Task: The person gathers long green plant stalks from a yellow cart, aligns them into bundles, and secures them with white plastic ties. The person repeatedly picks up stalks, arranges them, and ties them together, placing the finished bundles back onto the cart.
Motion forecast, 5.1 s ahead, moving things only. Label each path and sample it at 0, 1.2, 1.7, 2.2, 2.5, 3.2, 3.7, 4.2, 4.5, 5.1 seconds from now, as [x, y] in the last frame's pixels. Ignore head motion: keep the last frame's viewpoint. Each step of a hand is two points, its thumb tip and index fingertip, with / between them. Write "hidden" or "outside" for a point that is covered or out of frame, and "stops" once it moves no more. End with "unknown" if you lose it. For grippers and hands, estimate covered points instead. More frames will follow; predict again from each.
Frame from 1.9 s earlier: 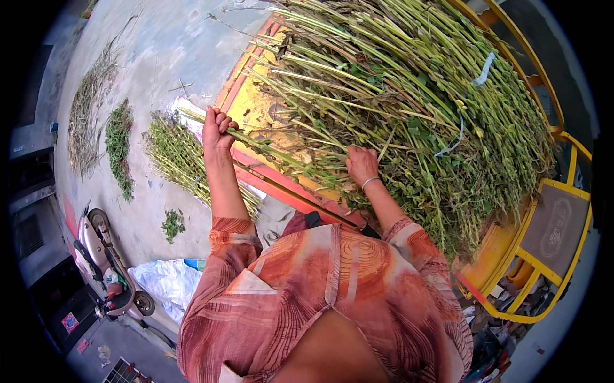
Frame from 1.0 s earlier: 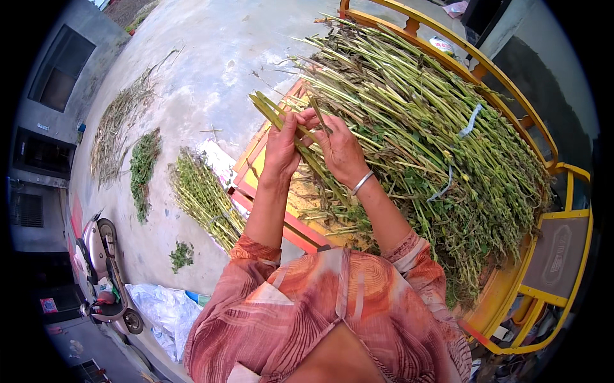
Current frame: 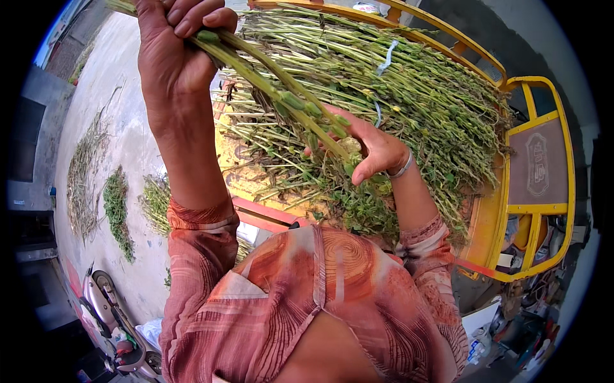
bunch of green stalks: [321, 134] [362, 78] [346, 78] hidden hidden hidden hidden hidden hidden hidden
bunch of green stalks with yellow pods: hidden hidden hidden hidden hidden [307, 169] [303, 169] [296, 178] [293, 175] [267, 164]
left hand: outside/[168, 11] [299, 39]/[305, 46] [269, 106]/[265, 102] [268, 217]/[270, 219] [288, 212]/[293, 212] [275, 155]/[273, 159] [250, 145]/[257, 144] [245, 153]/[253, 148] [240, 159]/[245, 152] [249, 155]/[254, 144]
right hand: [344, 187]/[314, 111] [408, 100]/[409, 72] [397, 94]/[406, 69] [326, 202]/[325, 190] [331, 202]/[330, 189] [341, 189]/[342, 177] [343, 196]/[337, 183] [344, 196]/[343, 189] [348, 194]/[355, 190] [275, 171]/[278, 163]

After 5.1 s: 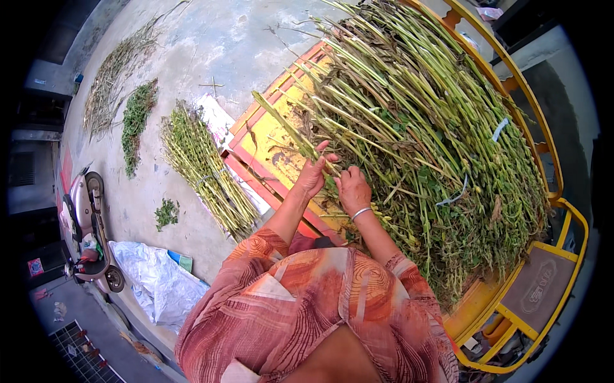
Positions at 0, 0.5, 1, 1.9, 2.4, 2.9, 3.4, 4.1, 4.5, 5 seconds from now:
bunch of green stalks with yellow pods: [331, 170] [338, 186] [345, 197] [350, 203] [354, 202] [340, 196] [341, 192] [344, 193] [380, 226] [427, 262]
left hand: [321, 157]/[327, 142] [317, 154]/[327, 151] [312, 168]/[324, 160] [304, 142]/[312, 142] [317, 142]/[323, 149] [315, 152]/[318, 149] [322, 153]/[324, 148] [344, 183]/[344, 164] [366, 180]/[374, 181] [453, 229]/[446, 224]
right hand: [336, 181]/[343, 175] [345, 218]/[358, 189] [364, 226]/[368, 215] [394, 202]/[403, 192] [381, 219]/[382, 213] [364, 171]/[374, 161] [352, 159]/[364, 152] [346, 188]/[348, 177] [375, 197]/[384, 189] [393, 278]/[427, 272]

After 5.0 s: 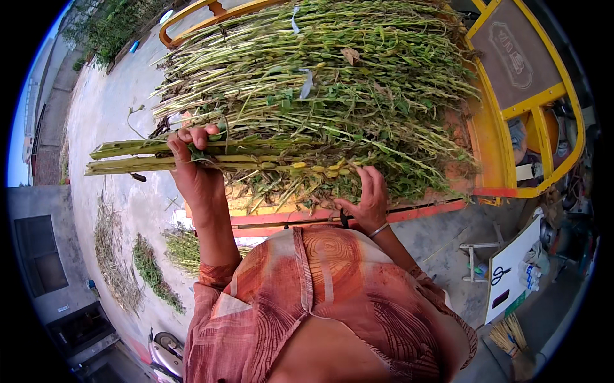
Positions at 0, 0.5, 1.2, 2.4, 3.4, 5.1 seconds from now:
bunch of green stalks with yellow pods: [297, 161] [284, 171] [239, 173] [305, 49] [315, 52] hidden
left hand: [167, 143]/[187, 140] [73, 199]/[104, 133] unknown
right hand: [336, 200]/[357, 166] [387, 163]/[350, 153] [422, 166]/[363, 140] [410, 42]/[401, 44] [348, 48]/[370, 19] [308, 175]/[308, 170]

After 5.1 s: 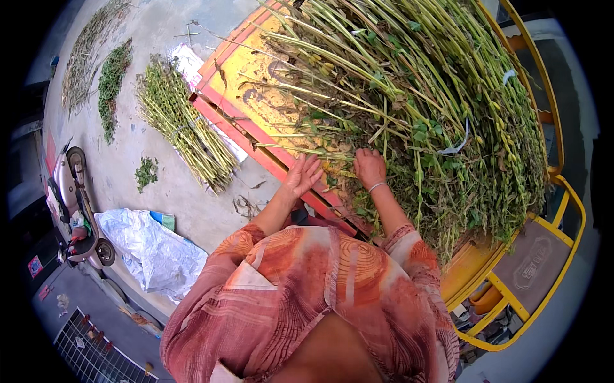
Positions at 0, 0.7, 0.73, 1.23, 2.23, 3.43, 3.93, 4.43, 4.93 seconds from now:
bunch of green and brown podded stalks: [331, 155] [337, 175] [337, 175] [335, 174] [308, 139] [303, 173] [304, 182] [315, 193] [314, 184]
left hand: [303, 155]/[309, 153] [297, 141]/[309, 139] [298, 141]/[309, 139] [314, 146]/[320, 133] [249, 108]/[262, 110] [245, 137]/[257, 137] [247, 148]/[260, 151] [242, 149]/[259, 159] [238, 134]/[254, 142]
right hand: [356, 161]/[360, 157] [373, 170]/[378, 169] [375, 173]/[380, 173] [354, 182]/[359, 181] [327, 116]/[324, 107] [333, 143]/[339, 141] [339, 164]/[340, 162] [347, 159]/[350, 160] [333, 159]/[337, 155]

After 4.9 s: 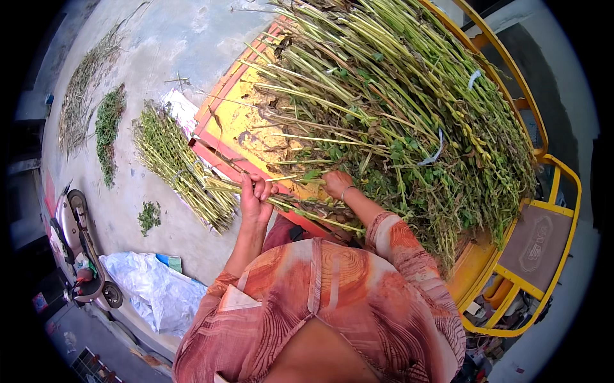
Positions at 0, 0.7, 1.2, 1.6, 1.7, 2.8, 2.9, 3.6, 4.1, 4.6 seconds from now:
bunch of green and brown podded stalks: [312, 211] [293, 180] [293, 175] [295, 171] [295, 170] [294, 162] [302, 159] [410, 215] [377, 139] hidden
left hand: [240, 174]/[256, 180] [230, 149]/[242, 150] [240, 141]/[248, 134] [240, 139]/[246, 141] [238, 137]/[245, 143] [180, 113]/[198, 107] [176, 97]/[197, 93] unknown
right hand: [327, 188]/[330, 184] [320, 130]/[324, 112] [306, 157]/[306, 150] [295, 152]/[294, 123] [300, 132]/[304, 105] [292, 158]/[300, 152] [309, 154]/[314, 139] [412, 236]/[373, 193] [437, 285]/[417, 220] [563, 306]/[579, 237]

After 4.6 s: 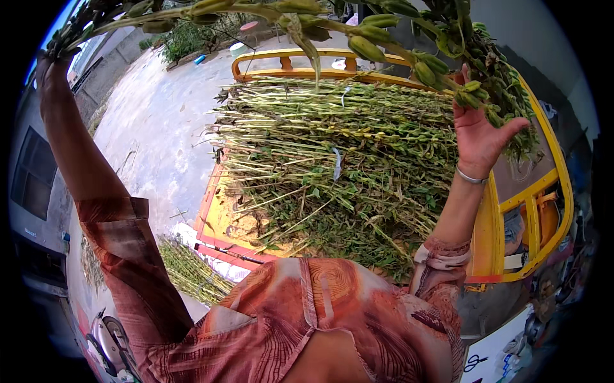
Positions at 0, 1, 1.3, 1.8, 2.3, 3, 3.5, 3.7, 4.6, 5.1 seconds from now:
bunch of green and brown podded stalks: [355, 29] [360, 138] [362, 143] [345, 137] [350, 138] [359, 136] stops
right hand: [526, 126]/[476, 79] [466, 138]/[459, 148] [460, 159]/[444, 168] [361, 141]/[364, 97] [362, 132]/[361, 105] [373, 163]/[382, 150] [337, 254]/[338, 235] [326, 246]/[319, 230] [334, 236]/[329, 221] [333, 239]/[340, 239]

